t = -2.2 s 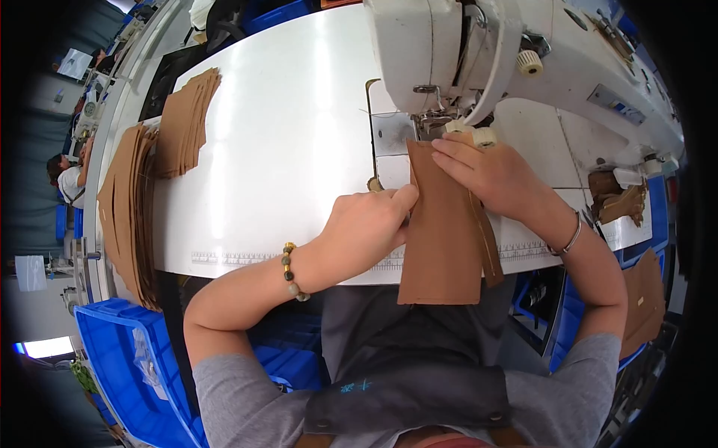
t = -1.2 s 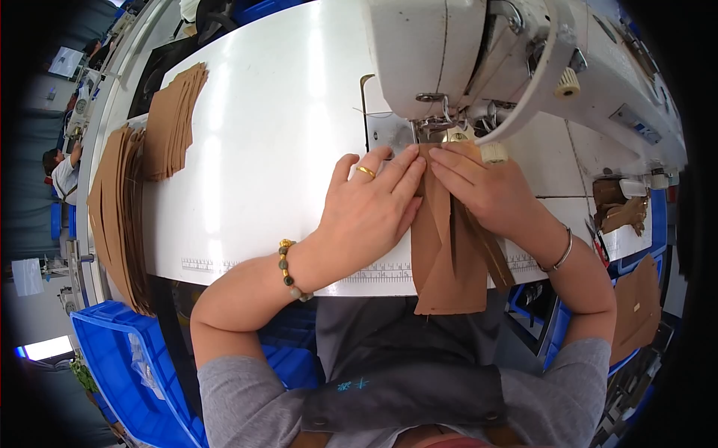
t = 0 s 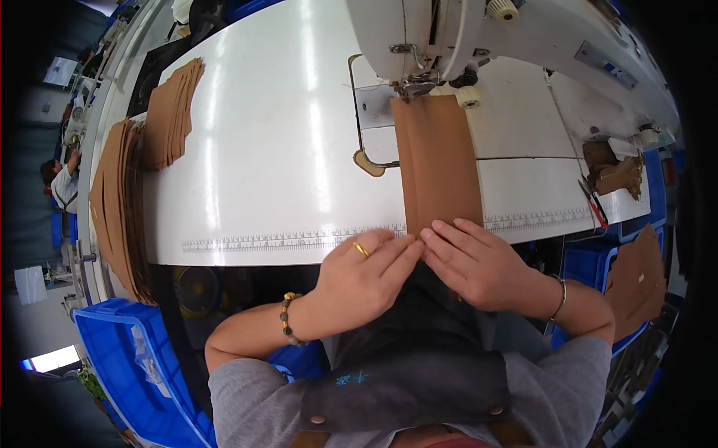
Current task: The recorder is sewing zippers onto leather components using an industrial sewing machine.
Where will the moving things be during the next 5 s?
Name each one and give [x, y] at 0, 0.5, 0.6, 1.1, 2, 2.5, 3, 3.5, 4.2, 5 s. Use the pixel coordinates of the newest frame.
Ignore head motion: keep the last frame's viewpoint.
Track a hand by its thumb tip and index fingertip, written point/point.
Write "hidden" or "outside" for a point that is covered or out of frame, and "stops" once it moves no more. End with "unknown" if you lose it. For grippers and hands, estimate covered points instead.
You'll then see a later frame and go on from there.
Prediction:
brown leather panel: [439, 170] [442, 172] [438, 154] [456, 192] [455, 193] [453, 192] [447, 189] stops
brown zipper with gold teeth: [477, 244] [469, 287] [461, 261] [429, 176] [423, 177] [426, 178] [420, 180] [420, 187] [416, 180] [412, 179]
left hand: [396, 262]/[415, 235] [411, 175]/[408, 122] [406, 178]/[408, 123] [406, 185]/[405, 130] [400, 187]/[404, 128] [402, 185]/[406, 129] [392, 189]/[401, 169] [395, 178]/[404, 157] unknown
right hand: [448, 277]/[430, 249] [448, 267]/[430, 245] [443, 222]/[435, 208] [430, 160]/[418, 141] [430, 156]/[419, 134] [435, 158]/[421, 139] [426, 163]/[417, 139] [430, 159]/[416, 137] [427, 165]/[414, 138] [427, 164]/[415, 138]

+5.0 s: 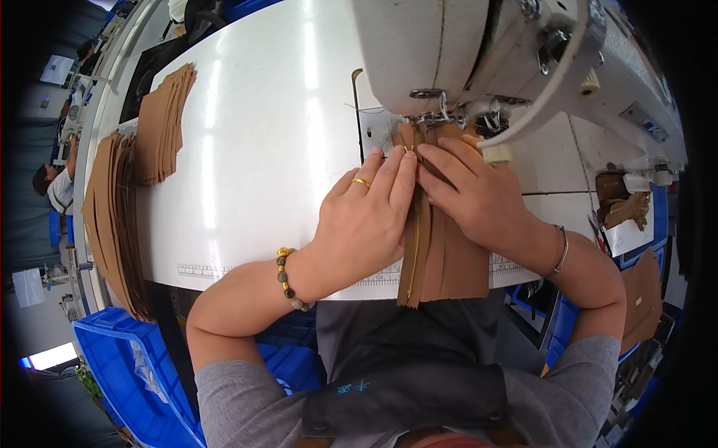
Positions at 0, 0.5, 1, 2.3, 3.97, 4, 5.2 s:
brown leather panel: [451, 227] [452, 226] [454, 234] [456, 232] [460, 211] stops
left hand: [394, 204]/[411, 155] [398, 203]/[412, 152] [399, 206]/[420, 159] [411, 200]/[426, 157] [411, 275]/[430, 246] [412, 275]/[430, 247] [420, 298]/[433, 264]
right hand: [435, 195]/[424, 168] [434, 204]/[440, 156] [438, 221]/[439, 168] [445, 221]/[443, 160] [437, 300]/[435, 296] [437, 300]/[435, 296] [435, 232]/[422, 159]

